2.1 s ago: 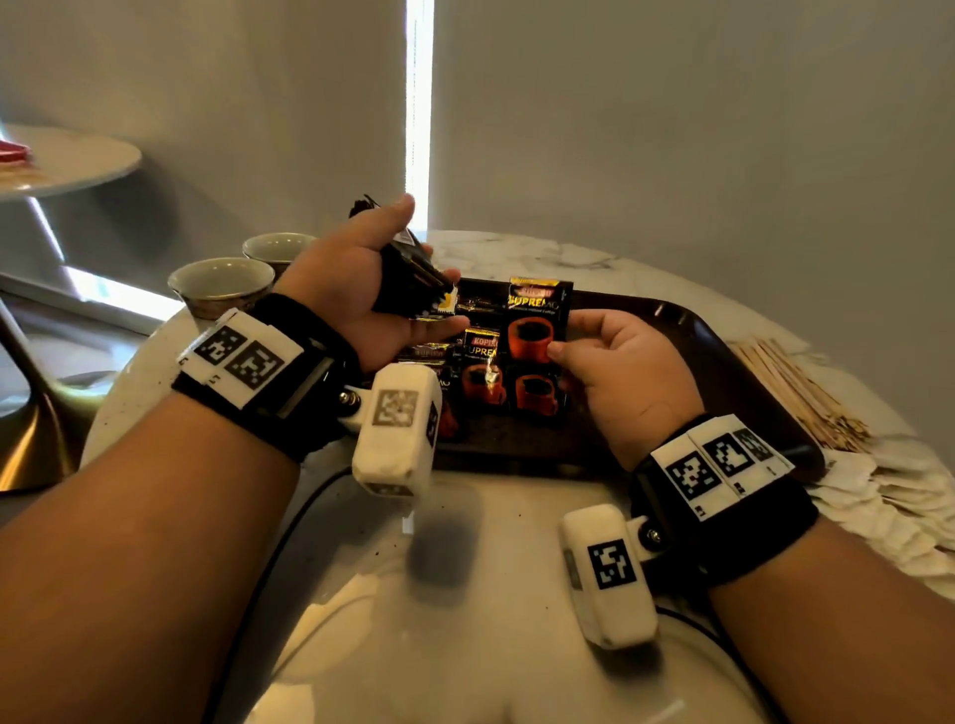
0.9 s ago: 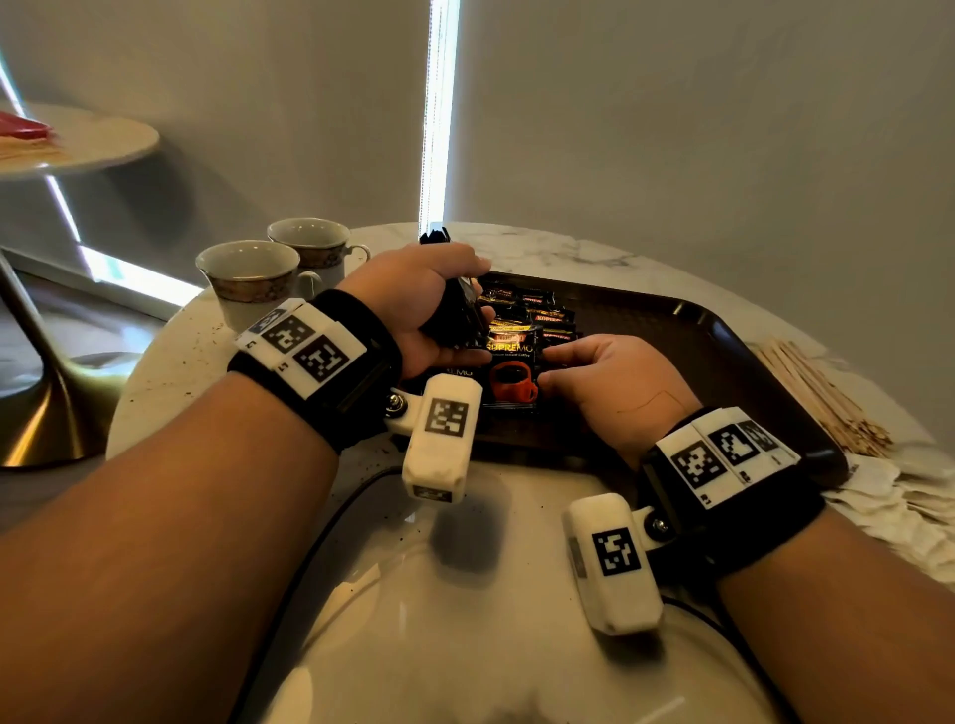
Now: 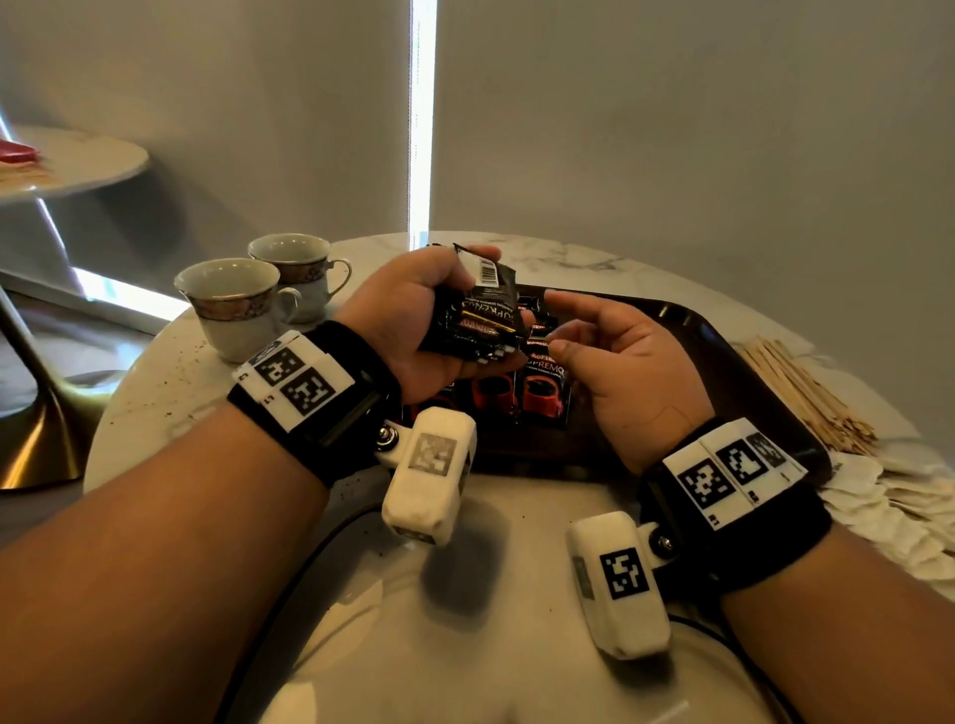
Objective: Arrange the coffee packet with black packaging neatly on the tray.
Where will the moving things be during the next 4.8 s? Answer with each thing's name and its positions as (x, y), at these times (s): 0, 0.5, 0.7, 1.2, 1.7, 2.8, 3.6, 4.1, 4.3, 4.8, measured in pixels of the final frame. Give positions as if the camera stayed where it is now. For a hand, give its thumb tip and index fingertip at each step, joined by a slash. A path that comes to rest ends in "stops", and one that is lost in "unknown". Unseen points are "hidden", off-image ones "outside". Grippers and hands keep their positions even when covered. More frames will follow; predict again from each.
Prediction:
stack of black coffee packets: (477, 313) (476, 335) (474, 340) (467, 333) (469, 290) (435, 305) (446, 317) (468, 331) (461, 346) (450, 346)
black coffee packet: hidden (516, 331) (511, 333) (567, 355) (528, 361) (555, 391) (552, 390) (555, 400) stops
black coffee packet: hidden hidden hidden hidden hidden hidden hidden (505, 315) (512, 333) (529, 317)
left hand: (471, 291)/(507, 261) (499, 304)/(516, 307) (500, 307)/(518, 312) (521, 295)/(524, 301) (508, 312)/(519, 287) (452, 250)/(454, 253) (435, 280)/(471, 269) (484, 296)/(509, 281) (496, 307)/(519, 294) (494, 288)/(500, 307)
right hand: (553, 342)/(544, 292) (536, 351)/(536, 301) (523, 357)/(531, 321) (584, 308)/(586, 301) (549, 333)/(560, 297) (584, 380)/(562, 367) (575, 359)/(577, 350) (556, 345)/(542, 296) (537, 354)/(520, 304) (546, 335)/(535, 312)

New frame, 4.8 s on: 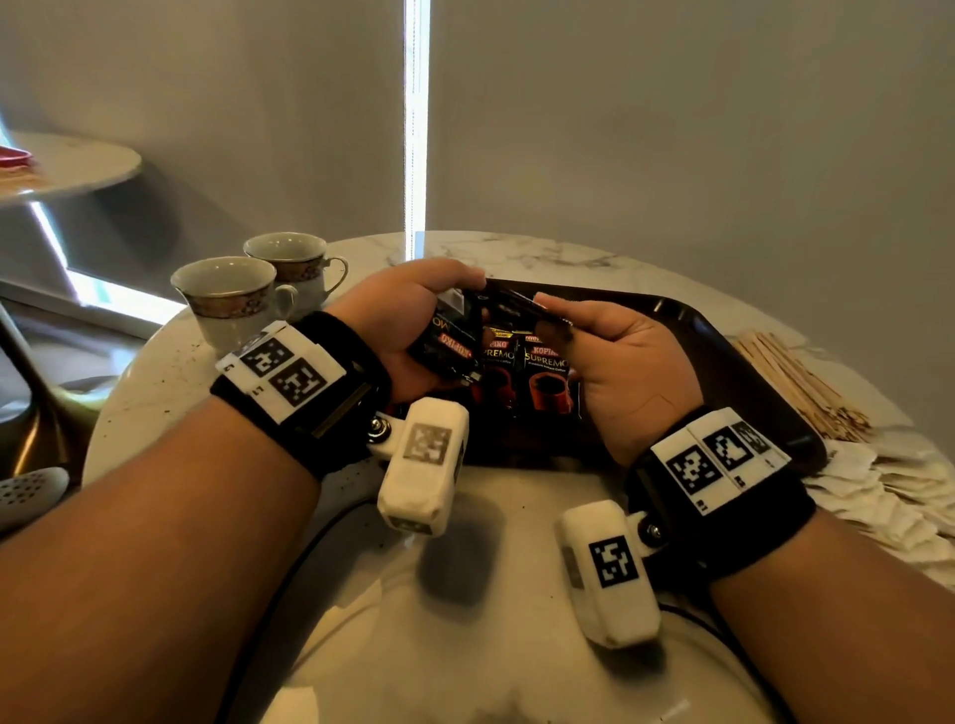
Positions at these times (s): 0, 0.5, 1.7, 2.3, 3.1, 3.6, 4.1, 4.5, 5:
stack of black coffee packets: (448, 340) (413, 311) (443, 348) (473, 326) (467, 355) (456, 332) (459, 338) stops
black coffee packet: (525, 307) (504, 376) (494, 387) (493, 403) stops
black coffee packet: hidden hidden hidden (494, 321) (548, 310) (573, 379) (558, 394) stops
left hand: (490, 281)/(496, 302) (426, 273)/(451, 262) (464, 304)/(484, 298) (478, 293)/(512, 270) (506, 286)/(517, 296) (469, 291)/(497, 285) (474, 297)/(503, 291) stops
right hand: (543, 327)/(531, 304) (524, 357)/(543, 349) (530, 353)/(536, 343) (530, 359)/(517, 295) (556, 325)/(542, 299) (590, 340)/(584, 340) (576, 354)/(564, 350) (570, 357)/(565, 352) (567, 355)/(582, 348)

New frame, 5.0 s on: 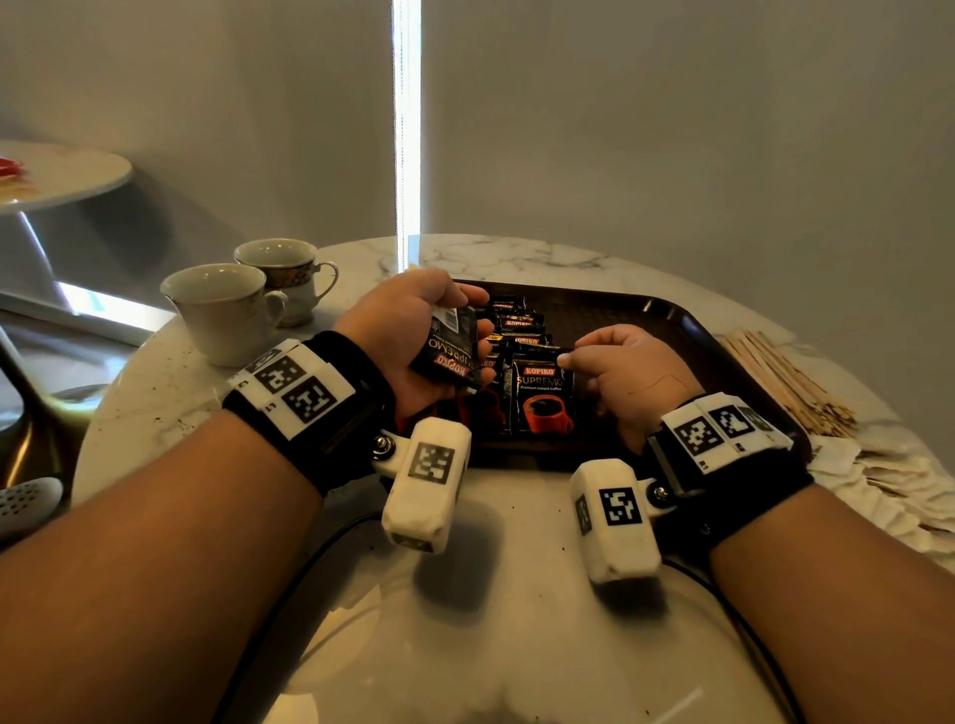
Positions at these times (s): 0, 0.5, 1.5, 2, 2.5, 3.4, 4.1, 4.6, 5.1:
stack of black coffee packets: (451, 346) (449, 342) (465, 338) (462, 339) (459, 350) (415, 325) (423, 340) (431, 350) (431, 350)
black coffee packet: hidden hidden hidden (483, 338) (484, 331) (517, 357) (487, 389) (482, 389) (481, 395)
left hand: (464, 305)/(494, 300) (463, 300)/(492, 297) (455, 299)/(498, 289) (466, 311)/(496, 289) (466, 317)/(493, 297) (425, 284)/(461, 271) (440, 306)/(478, 293) (447, 315)/(483, 302) (447, 319)/(482, 309)
right hand: (556, 356)/(571, 349) (546, 377)/(569, 347) (549, 329)/(545, 302) (501, 373)/(489, 323) (495, 353)/(490, 312) (544, 321)/(541, 319) (513, 344)/(501, 343) (503, 354)/(492, 344) (503, 367)/(494, 343)

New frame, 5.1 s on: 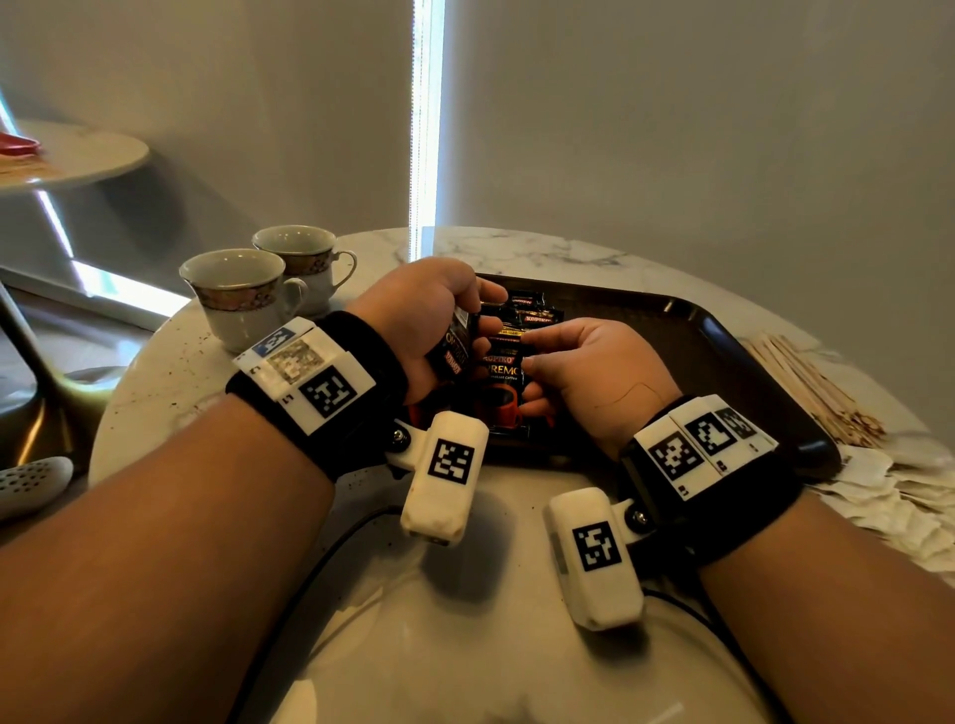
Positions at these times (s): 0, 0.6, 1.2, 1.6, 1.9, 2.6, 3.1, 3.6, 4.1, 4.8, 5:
stack of black coffee packets: (452, 343) (452, 346) (456, 315) (484, 315) (474, 337) (444, 293) (444, 295) (441, 294) (446, 297) hidden hidden
black coffee packet: hidden hidden hidden (506, 316) (511, 321) (579, 367) (570, 392) (564, 403) (564, 403) (568, 410) (568, 410)
left hand: (470, 312)/(505, 303) (472, 314)/(507, 304) (458, 268)/(510, 276) (488, 295)/(525, 262) (497, 301)/(514, 283) (440, 249)/(489, 245) (437, 250)/(494, 248) (432, 249)/(489, 248) (431, 257)/(490, 250) (499, 294)/(523, 270) (501, 302)/(521, 282)
right hand: (525, 364)/(515, 339) (532, 356)/(527, 332) (550, 335)/(544, 317) (531, 358)/(519, 307) (528, 340)/(525, 307) (590, 336)/(587, 332) (587, 359)/(576, 356) (580, 368)/(572, 360) (582, 364)/(575, 358) (541, 369)/(523, 326) (527, 364)/(523, 336)

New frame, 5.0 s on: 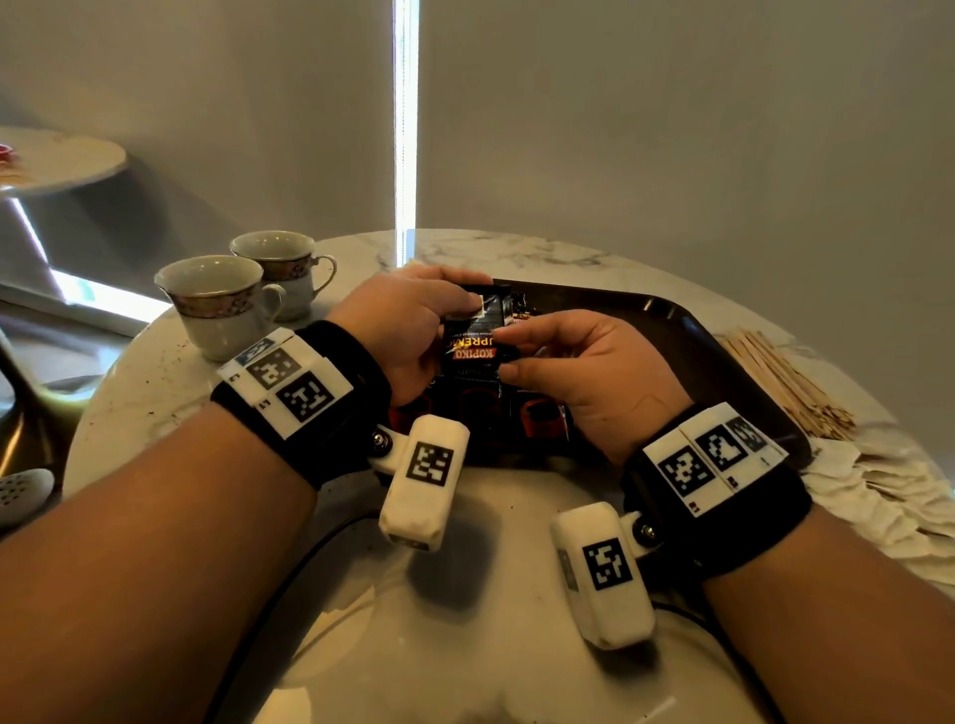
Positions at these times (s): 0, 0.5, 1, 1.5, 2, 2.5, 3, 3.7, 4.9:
black coffee packet: (475, 337) (530, 319) (500, 359) (484, 381) (481, 396) stops
left hand: (477, 304)/(497, 284) (478, 269)/(495, 295) (490, 316)/(485, 318) (469, 330)/(478, 322) (482, 313)/(492, 300) (483, 317)/(499, 313) (370, 211)/(388, 230) (393, 225)/(392, 255) (379, 238)/(386, 276)
right hand: (503, 366)/(497, 338) (565, 294)/(564, 301) (525, 322)/(524, 325) (514, 347)/(518, 365) (504, 359)/(512, 372) (573, 278)/(553, 324) (593, 276)/(566, 317) (594, 277)/(565, 317) (604, 274)/(576, 313)

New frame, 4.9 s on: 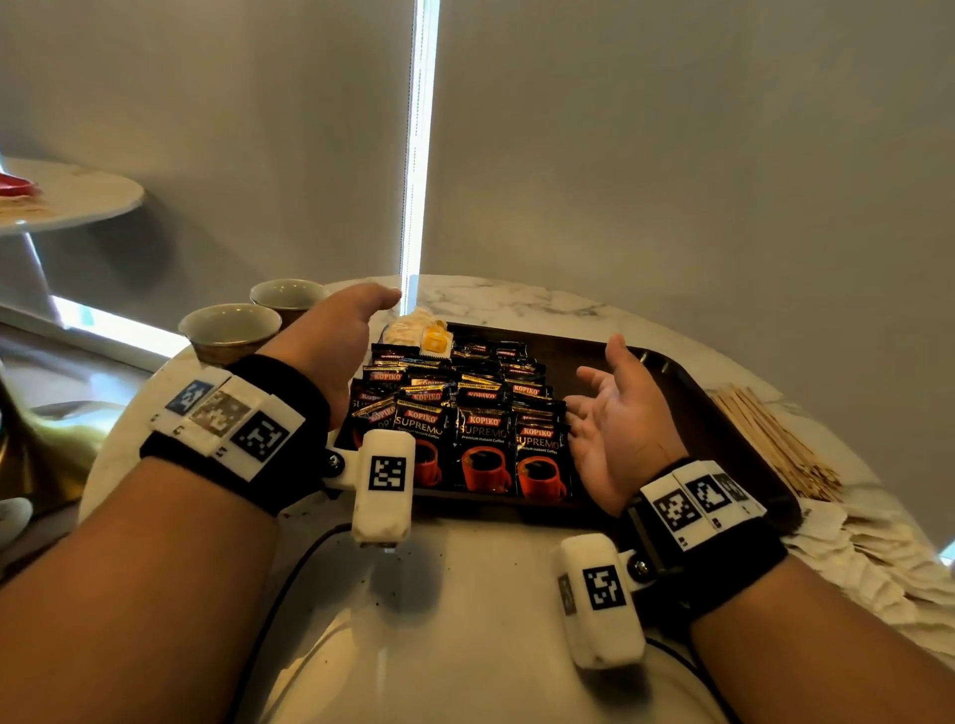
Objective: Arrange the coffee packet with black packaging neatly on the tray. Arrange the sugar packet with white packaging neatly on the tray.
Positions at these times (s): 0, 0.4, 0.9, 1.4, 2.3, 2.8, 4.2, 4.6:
bunch of white sugar packets: (865, 555) (865, 555) (865, 555) (865, 555) (865, 555) (859, 602) (792, 578) (769, 529)
left hand: (398, 298)/(402, 333) (384, 247)/(378, 263) (361, 240)/(363, 257) (355, 252)/(367, 252) (642, 225)/(646, 234) (634, 340)/(635, 350) (630, 341)/(639, 357) (666, 373)/(669, 404)
right hand: (606, 338)/(577, 369) (611, 295)/(586, 348) (550, 275)/(552, 351) (529, 263)/(536, 336) (844, 514)/(796, 489) (870, 616)/(779, 539) (823, 619)/(753, 549) (802, 547)/(756, 513)

